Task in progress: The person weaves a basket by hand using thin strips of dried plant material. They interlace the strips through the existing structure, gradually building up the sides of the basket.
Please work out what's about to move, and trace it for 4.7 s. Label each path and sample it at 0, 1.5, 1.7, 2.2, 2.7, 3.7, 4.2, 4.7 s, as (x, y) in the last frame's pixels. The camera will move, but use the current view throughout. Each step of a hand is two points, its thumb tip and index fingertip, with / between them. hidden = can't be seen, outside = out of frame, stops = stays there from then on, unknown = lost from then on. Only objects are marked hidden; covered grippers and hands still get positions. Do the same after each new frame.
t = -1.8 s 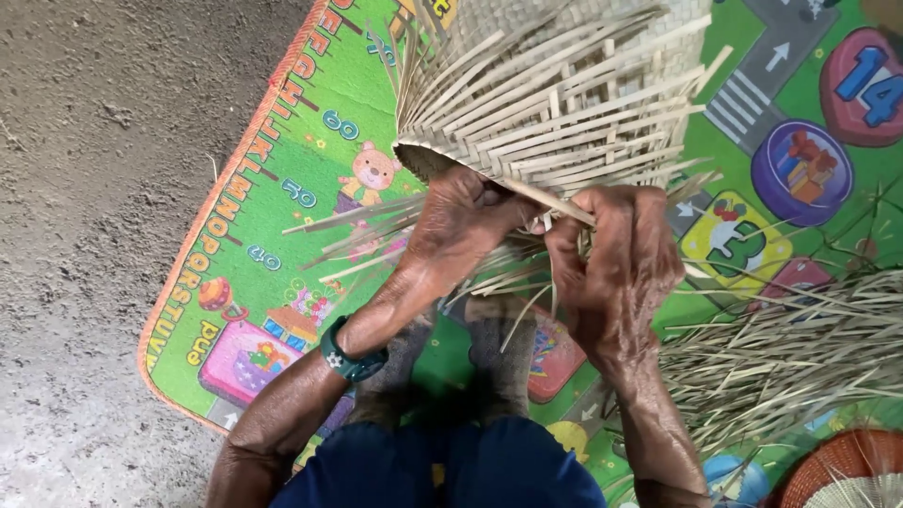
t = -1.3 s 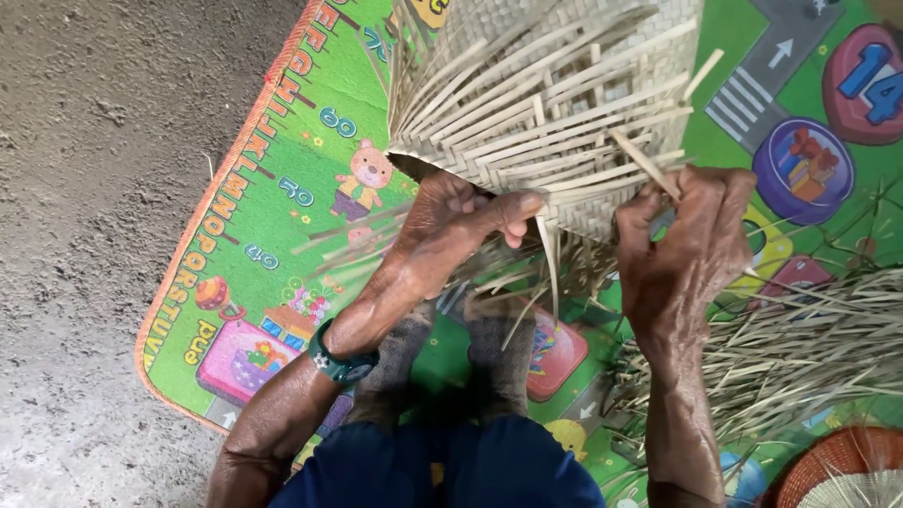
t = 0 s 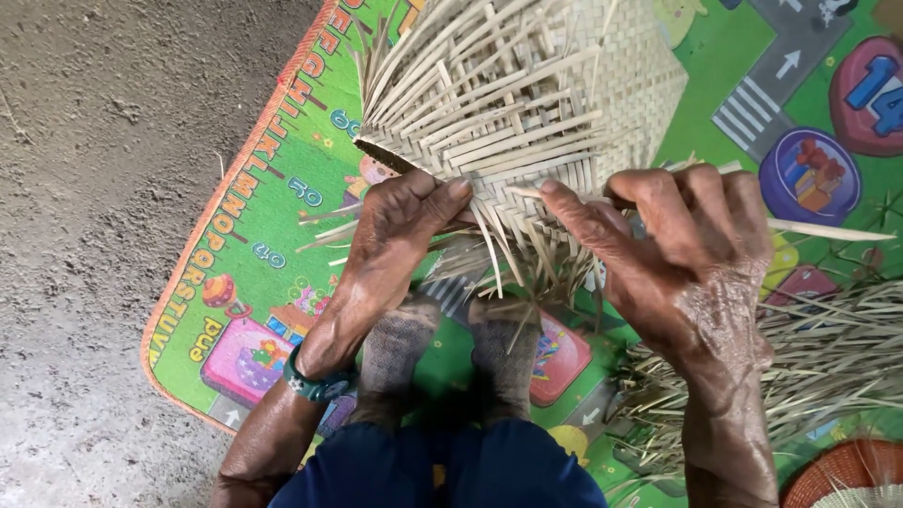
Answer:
partly woven straw basket: (525, 116) (530, 118) (528, 118) (533, 108) (534, 106) (528, 91) (524, 93) (520, 96)
thin pointed bamboo weaving stick: (698, 214) (719, 223) (715, 203) (667, 201) (657, 205) (620, 204) stops
left hand: (466, 190)/(482, 187) (478, 192)/(458, 228) (476, 194)/(438, 229) (491, 195)/(456, 227) (494, 193)/(468, 230) (472, 183)/(476, 169) (474, 229)/(474, 210) (484, 209)/(487, 206)
right hand: (599, 188)/(550, 184) (581, 194)/(523, 177) (589, 172)/(538, 167) (587, 193)/(565, 193) (571, 194)/(544, 199) (568, 181)/(524, 179) (565, 186)/(520, 188) (496, 209)/(493, 196)

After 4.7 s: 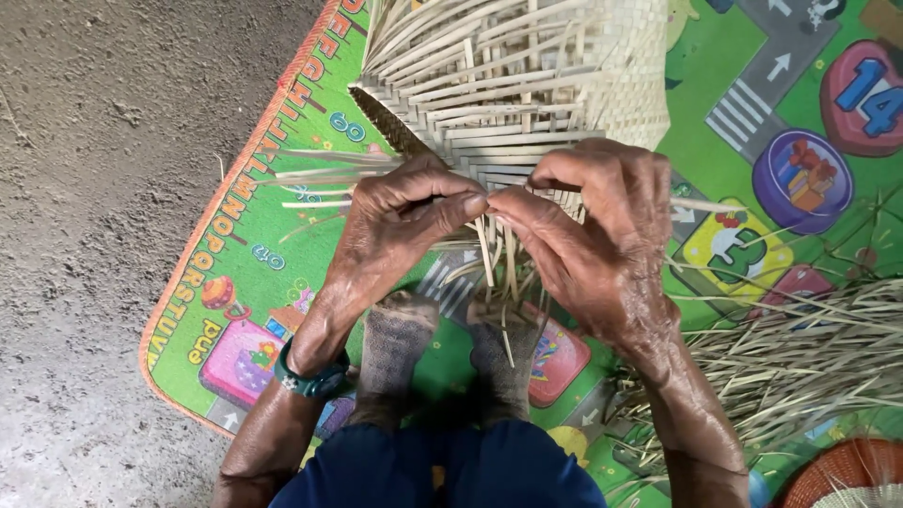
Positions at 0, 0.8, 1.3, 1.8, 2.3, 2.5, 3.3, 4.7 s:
partly woven straw basket: (516, 93) (516, 94) (512, 90) (507, 92) (496, 93) (467, 100) (378, 141) (340, 112)
thin pointed bamboo weaving stick: (618, 193) (627, 185) (615, 181) (625, 139) (586, 146) (508, 139) (404, 178) (383, 161)
left hand: (482, 205)/(485, 202) (481, 210)/(482, 210) (491, 216)/(489, 204) (491, 202)/(488, 201) (453, 213)/(452, 208) (403, 217)/(409, 213) (333, 230)/(340, 227) (328, 218)/(349, 219)
right hand: (494, 204)/(491, 191) (495, 211)/(501, 193) (517, 199)/(517, 203) (510, 191)/(520, 200) (468, 202)/(479, 211) (443, 196)/(449, 193) (357, 185)/(354, 198) (331, 178)/(357, 189)

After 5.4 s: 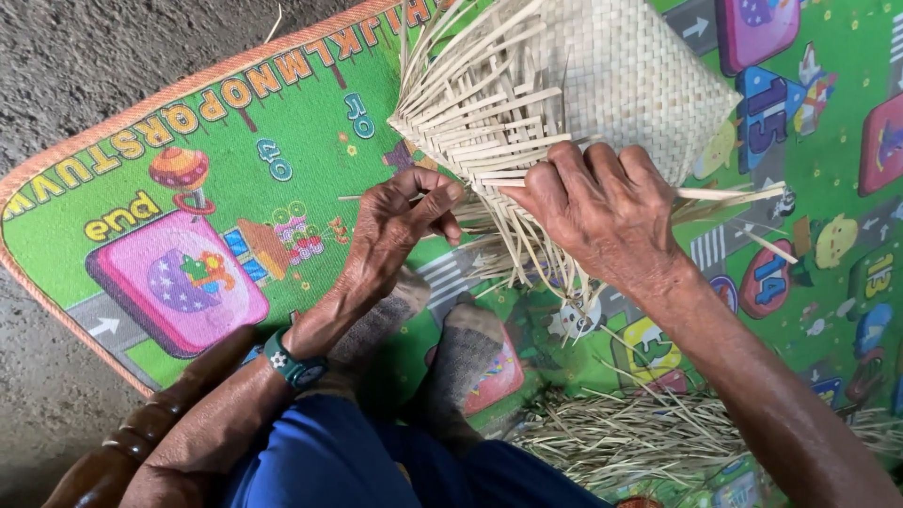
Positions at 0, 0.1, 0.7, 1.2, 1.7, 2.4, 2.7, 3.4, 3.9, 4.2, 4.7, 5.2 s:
thin pointed bamboo weaving stick: (615, 189) (615, 190) (620, 190) (624, 184) (630, 188) (671, 189) (671, 173) (652, 171) (639, 166) stops
left hand: (459, 185)/(460, 196) (460, 184)/(458, 195) (460, 187)/(454, 198) (465, 185)/(459, 196) (452, 187)/(447, 169) (478, 190)/(449, 173) (487, 184)/(468, 120) (481, 170)/(463, 118) (448, 148)/(450, 146) (452, 153)/(452, 158) (457, 188)/(464, 187) (457, 151)/(462, 160)
right hand: (507, 177)/(556, 186) (507, 181)/(560, 187) (492, 184)/(565, 189) (489, 182)/(568, 185) (494, 193)/(570, 195) (503, 187)/(613, 179) (554, 196)/(627, 127) (549, 191)/(607, 126) (540, 185)/(590, 126) stops

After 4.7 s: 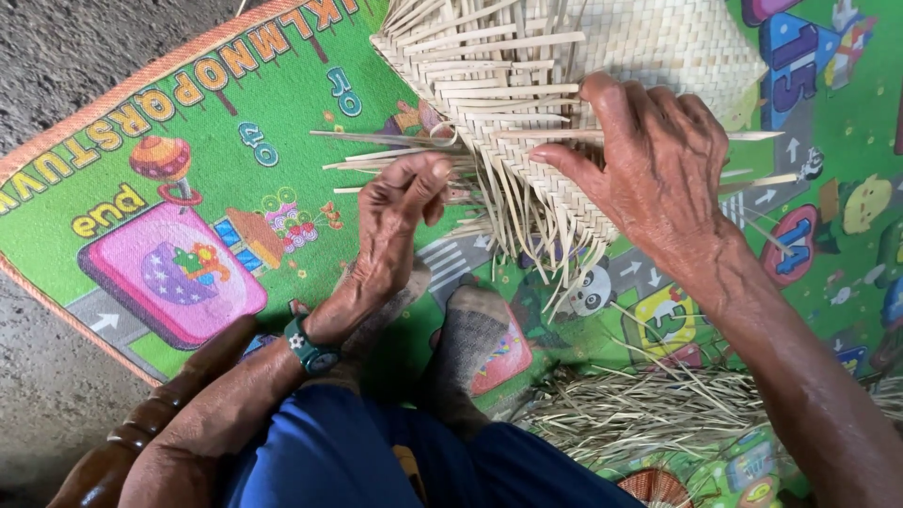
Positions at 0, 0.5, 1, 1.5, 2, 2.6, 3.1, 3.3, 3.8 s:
partly woven straw basket: (570, 82) (572, 85) (572, 85) (575, 77) (571, 76) (584, 80) (589, 83) (587, 87) (582, 83)
thin pointed bamboo weaving stick: (641, 135) (639, 138) (638, 137) (641, 127) (635, 122) (682, 132) (697, 165) (704, 158) (657, 147)
left hand: (443, 166)/(451, 164) (443, 125)/(448, 135) (449, 127)/(448, 132) (451, 105)/(448, 113) (448, 97)/(444, 105) (463, 94)/(442, 99) (478, 111)/(456, 110) (481, 115)/(457, 116) (464, 117)/(457, 123)
right hand: (528, 158)/(586, 90) (531, 159)/(584, 95) (534, 154)/(589, 95) (538, 148)/(598, 80) (534, 141)/(590, 76) (638, 87)/(622, 97) (596, 111)/(570, 104) (616, 101)/(577, 98) (585, 118)/(550, 108)

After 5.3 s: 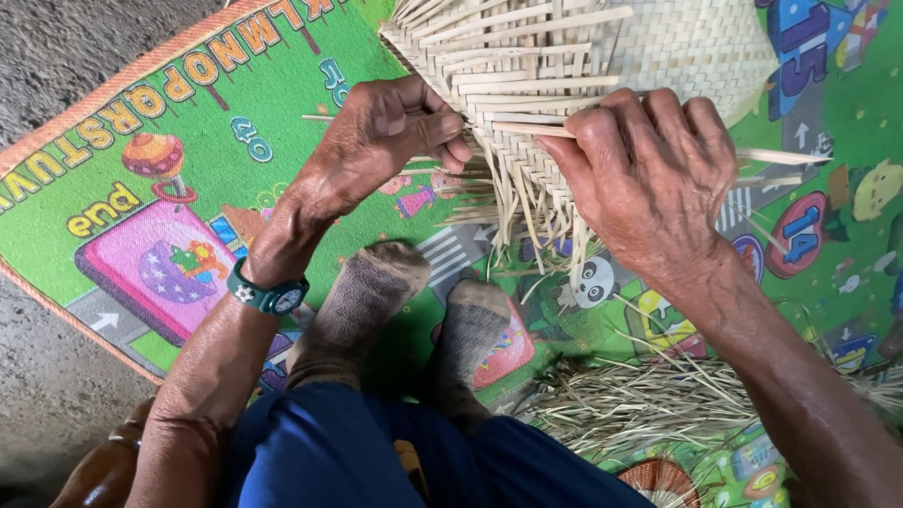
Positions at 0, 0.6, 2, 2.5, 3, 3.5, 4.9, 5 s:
partly woven straw basket: (581, 79) (581, 78) (592, 89) (588, 87) (590, 91) (606, 89) (584, 97) (581, 96)
thin pointed bamboo weaving stick: (660, 143) (666, 140) (670, 163) (687, 171) (718, 170) (754, 143) (745, 179) (750, 192)
left hand: (460, 125)/(461, 135) (466, 119)/(463, 129) (493, 143)/(490, 161) (465, 137)/(463, 144) (490, 143)/(490, 149) (508, 130)/(504, 138) (383, 196)/(457, 151) (394, 197)/(457, 154)
right hand: (532, 132)/(586, 130) (529, 130)/(594, 133) (547, 158)/(599, 157) (531, 142)/(610, 159) (547, 160)/(642, 144) (593, 138)/(694, 109) (708, 125)/(659, 110) (698, 153)/(681, 135)

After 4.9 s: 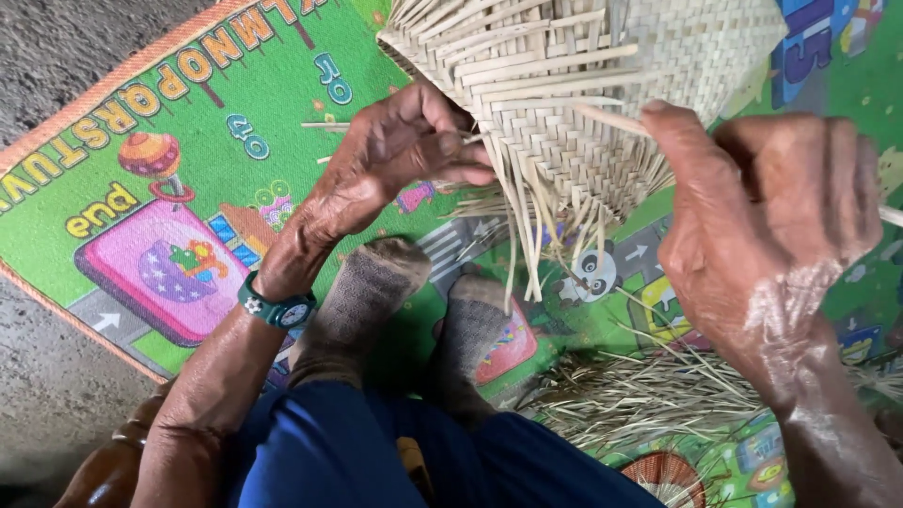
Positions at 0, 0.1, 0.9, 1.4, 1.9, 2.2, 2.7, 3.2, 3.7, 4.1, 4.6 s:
partly woven straw basket: (581, 82) (578, 81) (569, 71) (570, 75) (583, 75) (589, 67) (581, 56) (574, 44) (577, 54) (563, 47) (558, 53)
thin pointed bamboo weaving stick: (748, 165) (754, 177) (694, 133) (703, 147) (678, 147) (684, 139) (679, 131) (675, 121) (677, 117) (667, 101) (663, 109)
left hand: (376, 187)/(453, 142) (388, 188)/(453, 144) (421, 159)/(431, 100) (449, 110)/(456, 114) (493, 124)/(499, 145) (407, 137)/(447, 96) (457, 156)/(459, 136) (481, 164)/(492, 157) (495, 182)/(498, 153) (482, 176)/(485, 158) (451, 168)/(448, 165)
right hand: (710, 110)/(659, 96) (699, 138)/(682, 120) (612, 99)/(535, 89) (595, 115)/(540, 104) (573, 129)/(575, 138) (586, 108)/(573, 113) (576, 105)/(558, 87) (537, 153)/(519, 106) (511, 145)/(532, 148) (515, 165)/(525, 195) (554, 107)/(589, 110)

